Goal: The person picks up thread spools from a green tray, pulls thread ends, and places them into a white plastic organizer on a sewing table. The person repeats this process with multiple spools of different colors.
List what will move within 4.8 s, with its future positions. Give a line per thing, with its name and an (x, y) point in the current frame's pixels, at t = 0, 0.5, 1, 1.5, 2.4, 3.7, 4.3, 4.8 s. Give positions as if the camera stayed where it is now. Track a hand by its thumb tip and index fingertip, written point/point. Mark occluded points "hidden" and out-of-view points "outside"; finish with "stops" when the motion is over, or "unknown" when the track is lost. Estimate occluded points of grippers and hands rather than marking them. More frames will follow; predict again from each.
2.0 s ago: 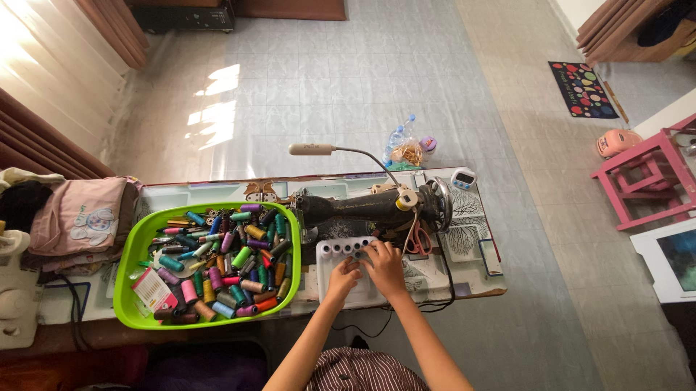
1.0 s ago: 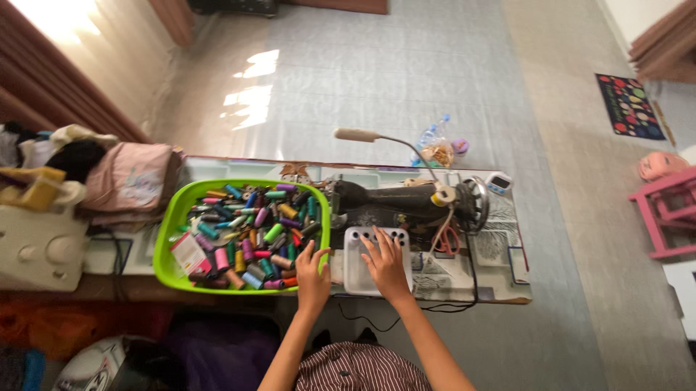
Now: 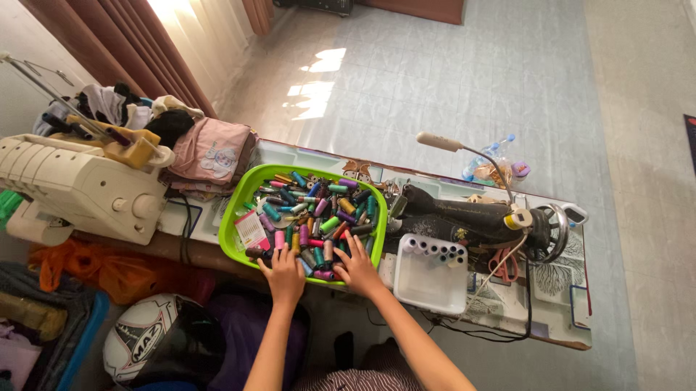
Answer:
pale mint thread spool: (299, 207) (299, 207) (302, 207) (360, 266) (413, 278) (514, 266) (543, 264) (496, 272)
left hand: (298, 259)/(294, 249) (298, 209)/(295, 200) (299, 213)/(297, 208) (354, 275)/(351, 259) (406, 281)/(406, 266) (333, 234)/(329, 236) (282, 224)/(270, 215) (467, 256)/(483, 248)
right hand: (333, 268)/(332, 247) (332, 266)/(332, 242) (331, 266)/(333, 243) (371, 264)/(368, 254) (424, 291)/(426, 276) (525, 277)/(521, 269) (551, 274)/(553, 264) (508, 281)/(501, 271)

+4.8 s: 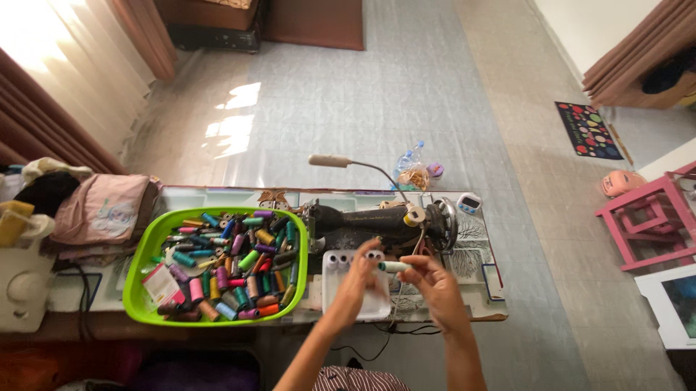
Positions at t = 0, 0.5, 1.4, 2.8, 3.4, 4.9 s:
pale mint thread spool: (395, 266) (389, 269) (379, 265) (369, 273) (373, 270) (360, 321)
left hand: (362, 258)/(380, 247) (375, 276)/(378, 278) (368, 292)/(368, 287) (366, 292)/(365, 288) (364, 292)/(363, 288) (357, 295)/(357, 288)
right hand: (406, 272)/(401, 264) (404, 270)/(398, 277) (391, 278)/(392, 272) (382, 281)/(382, 278) (387, 277)/(385, 277) (377, 323)/(379, 316)

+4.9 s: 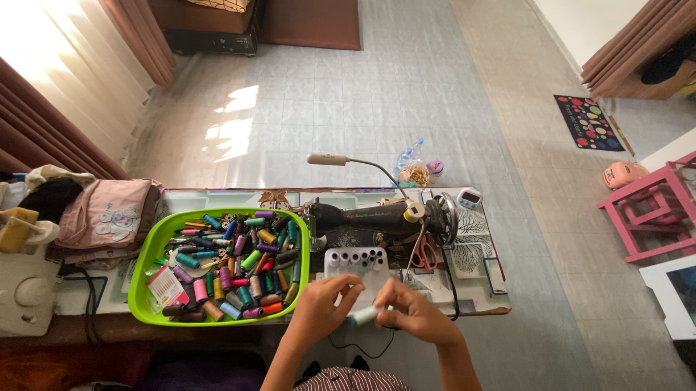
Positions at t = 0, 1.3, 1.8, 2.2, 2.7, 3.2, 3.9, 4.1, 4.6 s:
pale mint thread spool: (363, 316) (365, 280) (352, 314) (360, 265) (362, 268) (362, 276) (359, 278) (355, 276) (352, 276)
left hand: (359, 290)/(359, 283) (361, 299)/(360, 293) (348, 290)/(349, 287) (344, 279)/(344, 278) (362, 288)/(354, 259) (364, 284)/(361, 271) (358, 275)/(357, 276) (355, 272)/(353, 273) (353, 270)/(351, 270)
right hand: (380, 317)/(382, 310) (378, 289)/(380, 283) (369, 314)/(369, 308) (371, 279)/(373, 272) (372, 280)/(377, 274) (373, 287)/(377, 280) (366, 290)/(368, 282) (363, 290)/(363, 278) (358, 287)/(358, 277)

